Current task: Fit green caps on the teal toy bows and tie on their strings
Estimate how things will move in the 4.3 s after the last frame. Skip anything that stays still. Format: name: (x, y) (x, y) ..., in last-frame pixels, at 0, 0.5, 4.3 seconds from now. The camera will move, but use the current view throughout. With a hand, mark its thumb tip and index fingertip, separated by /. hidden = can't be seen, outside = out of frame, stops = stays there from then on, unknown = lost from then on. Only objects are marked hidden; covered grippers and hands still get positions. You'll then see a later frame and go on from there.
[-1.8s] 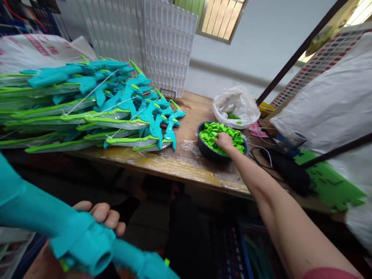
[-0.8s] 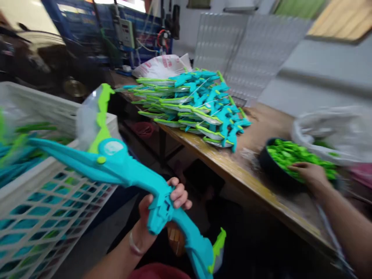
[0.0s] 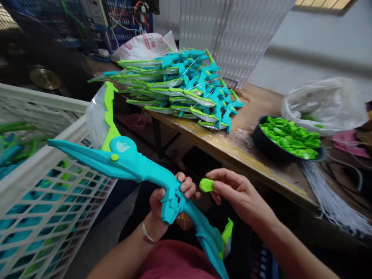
teal toy bow with green tips: (173, 195) (172, 191) (207, 248)
green plastic cap: (206, 185) (182, 191) (200, 253)
left hand: (162, 191)/(178, 183) (163, 187)/(178, 180) (192, 259)/(197, 240)
right hand: (211, 182)/(206, 180) (193, 202)/(182, 189) (226, 188)/(217, 184)

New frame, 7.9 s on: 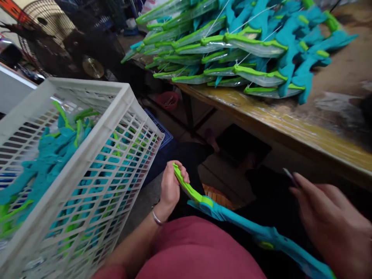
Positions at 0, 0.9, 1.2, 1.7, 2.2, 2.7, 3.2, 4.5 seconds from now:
teal toy bow with green tips: (264, 235) (262, 251) (264, 252) (265, 250) (280, 253) (252, 253) (240, 247) (306, 266)
white string: hidden (188, 202) (189, 203) (188, 204) (283, 225) (236, 199) (292, 244) (330, 252)
left hand: (171, 161)/(180, 167) (180, 194)/(187, 200) (180, 196)/(188, 203) (179, 194)/(188, 201) (186, 182)/(206, 173) (203, 175)/(208, 173) (207, 182)/(211, 186) (217, 177)/(212, 185)

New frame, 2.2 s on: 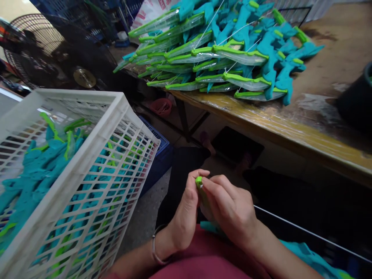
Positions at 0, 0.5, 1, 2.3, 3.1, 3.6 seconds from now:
teal toy bow with green tips: (285, 250) (258, 253) (246, 249) (311, 260) (295, 257) (300, 257)
white string: (285, 221) (238, 199) (295, 239) (330, 242) (300, 235) (305, 237)
left hand: (187, 187)/(206, 176) (203, 179)/(207, 176) (208, 185)/(211, 189) (217, 179)/(212, 188) stops
right hand: (206, 189)/(201, 182) (240, 172)/(239, 177) (213, 183)/(214, 189) (218, 186)/(210, 189) (222, 183)/(216, 183) (227, 186)/(222, 182)

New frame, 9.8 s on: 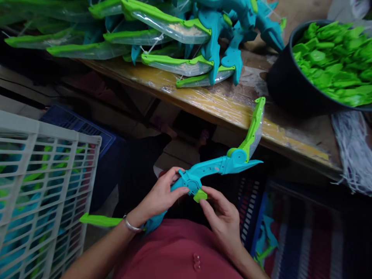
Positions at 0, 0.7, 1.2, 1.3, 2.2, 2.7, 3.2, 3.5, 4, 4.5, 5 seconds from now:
teal toy bow with green tips: (189, 180) (190, 184) (192, 184) (192, 184) (194, 174) (193, 174) (190, 170) (185, 170) (187, 171) (186, 174) (183, 173)
green plastic cap: (200, 196) (202, 199) (208, 198) (209, 198) (199, 184) (199, 182) (194, 178) (191, 179) (193, 180) (190, 185) (187, 182)
left hand: (189, 189)/(187, 175) (191, 191)/(190, 177) (190, 189)/(190, 178) (190, 190)/(190, 179) (193, 185)/(191, 170) (199, 185)/(191, 170) (193, 179)/(189, 169) (192, 178)/(186, 168) (193, 179)/(185, 169) (187, 183)/(181, 173) (186, 180)/(181, 173)
right hand: (201, 200)/(202, 188) (205, 201)/(200, 192) (212, 200)/(208, 195) (212, 200)/(208, 195) (207, 189)/(208, 190) (209, 189)/(205, 189) (199, 187)/(196, 179) (200, 187)/(194, 179) (201, 185)/(201, 177) (188, 191)/(191, 177) (186, 188)/(189, 174)

